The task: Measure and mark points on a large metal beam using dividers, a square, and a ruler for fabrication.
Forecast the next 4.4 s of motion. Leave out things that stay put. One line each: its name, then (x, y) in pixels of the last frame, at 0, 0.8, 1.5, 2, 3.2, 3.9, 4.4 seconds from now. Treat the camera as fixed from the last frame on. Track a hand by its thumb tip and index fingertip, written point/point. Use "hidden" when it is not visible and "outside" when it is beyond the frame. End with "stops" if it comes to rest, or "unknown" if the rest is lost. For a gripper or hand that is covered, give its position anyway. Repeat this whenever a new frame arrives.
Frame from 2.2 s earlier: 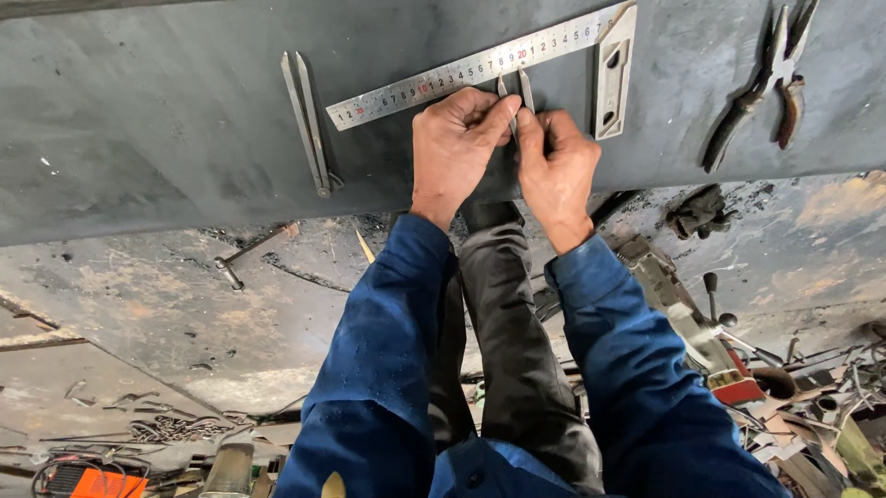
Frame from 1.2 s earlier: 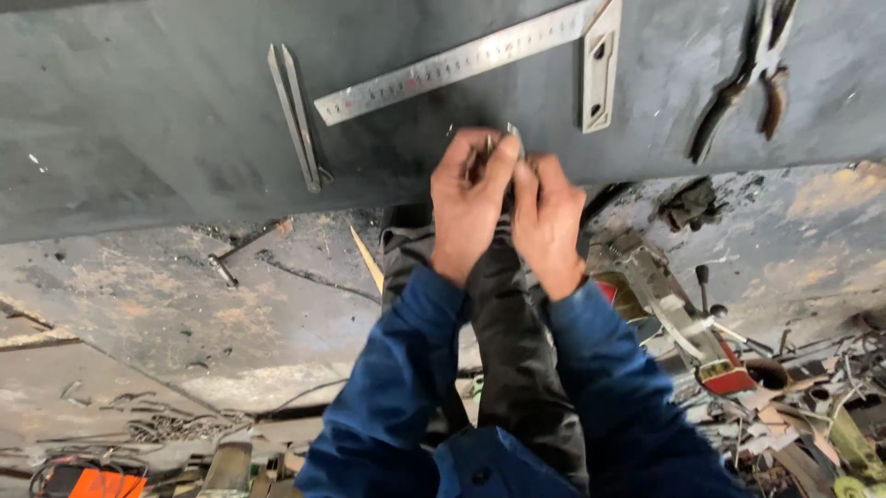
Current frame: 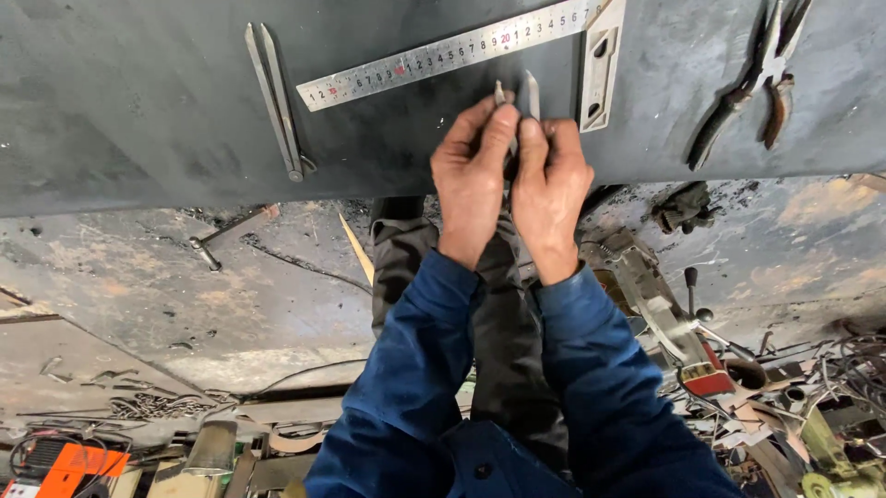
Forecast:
steel dividers: (516, 127) (506, 108) stops
left hand: (510, 114)/(504, 98) (490, 90)/(493, 83) stops
right hand: (529, 130)/(529, 140) (503, 119)/(516, 104) (503, 117)/(516, 101) (500, 113)/(514, 103) stops

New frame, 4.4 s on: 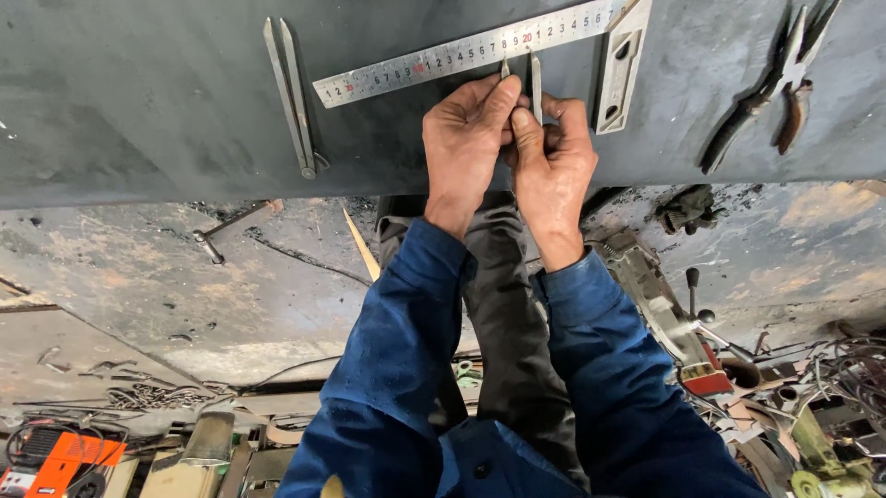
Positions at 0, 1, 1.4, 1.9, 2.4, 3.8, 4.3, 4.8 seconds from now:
steel dividers: (523, 111) (29, 192) (4, 173) outside outside outside outside (253, 249)
left hand: (509, 91)/(511, 81) (29, 185)/(58, 153) (12, 169)/(52, 138) (17, 164)/(57, 134) (16, 171)/(75, 137) outside/(61, 203) (189, 276)/(214, 280) (232, 283)/(257, 276)
right hand: (519, 118)/(532, 109) (19, 228)/(26, 221) outside outside outside outside/(1, 234) outside (273, 285)/(278, 276)

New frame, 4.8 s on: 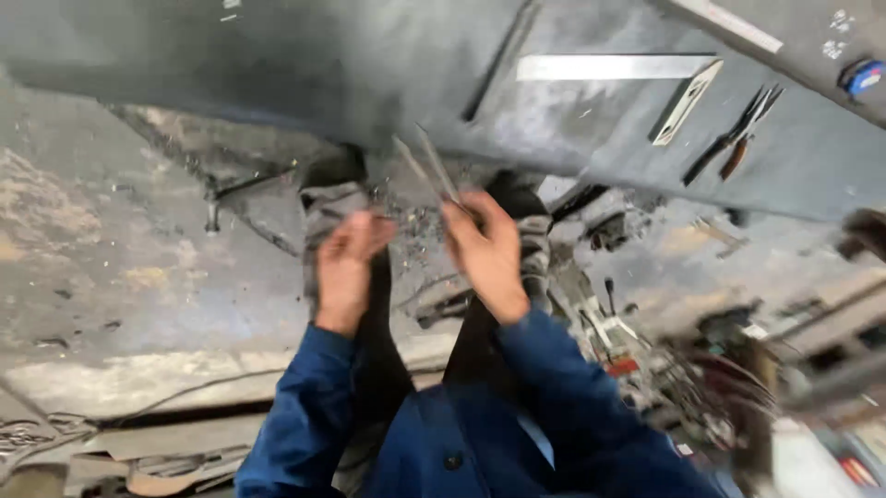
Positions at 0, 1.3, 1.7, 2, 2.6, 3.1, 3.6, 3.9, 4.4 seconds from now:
steel dividers: (435, 173) (601, 139) (604, 138) (594, 126) (606, 137) (590, 146) (606, 139) (620, 147) (739, 220)
left hand: (363, 214)/(376, 214) (584, 140)/(578, 128) (586, 139)/(579, 128) (576, 140)/(581, 133) (590, 131)/(594, 148) (557, 142)/(558, 152) (513, 192)/(518, 199) (544, 204)/(547, 206) (717, 209)/(700, 211)
right hand: (451, 208)/(451, 201) (613, 169)/(611, 164) (620, 162)/(618, 158) (619, 138)/(630, 145) (622, 155)/(619, 155) (591, 174)/(602, 168) (606, 151)/(595, 155) (630, 136)/(623, 137) (739, 236)/(733, 239)

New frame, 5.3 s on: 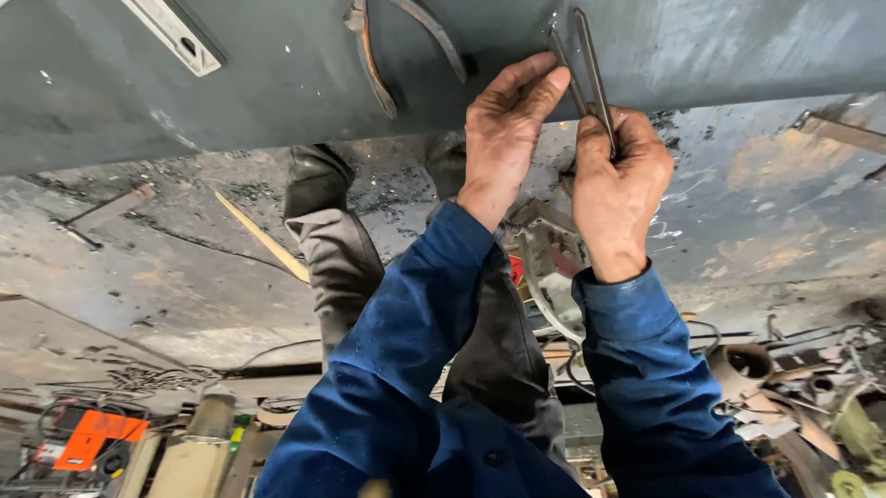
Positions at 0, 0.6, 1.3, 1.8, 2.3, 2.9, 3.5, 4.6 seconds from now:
steel dividers: (587, 86) (598, 57) (579, 89) (539, 59) (565, 190) (506, 296) (489, 289) (483, 291)
long-nose pliers: (388, 21) (388, 21) (388, 21) (388, 21) (376, 7) (332, 21) (127, 3) outside
metal try square: (173, 33) (173, 33) (173, 33) (173, 33) (173, 33) (173, 33) outside outside
left hand: (559, 87)/(553, 63) (563, 77)/(564, 62) (560, 75)/(568, 87) (494, 79)/(509, 82) (459, 80)/(420, 67) (405, 87)/(368, 56) (81, 85)/(46, 18) outside
right hand: (594, 130)/(590, 127) (625, 94)/(609, 83) (569, 130)/(592, 100) (554, 86)/(546, 93) (563, 238)/(559, 239) (505, 334)/(491, 332) (474, 318)/(475, 326) (467, 310)/(468, 320)

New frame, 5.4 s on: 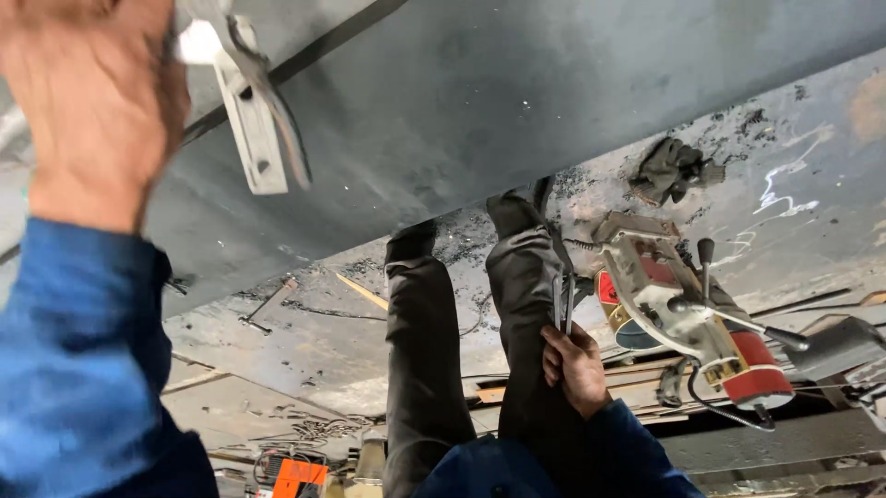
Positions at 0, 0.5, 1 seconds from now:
steel dividers: (563, 307) (539, 306) (465, 252)
long-nose pliers: (249, 69) (496, 295) (457, 314)
metal try square: (235, 69) (481, 359) (462, 357)
long steel ruler: (14, 127) (195, 304) (373, 354)
left hand: (159, 48)/(160, 35) (471, 346)/(464, 316) (464, 345)/(448, 325)
right hand: (550, 334)/(554, 344) (525, 328)/(515, 332) (490, 374)/(477, 360)

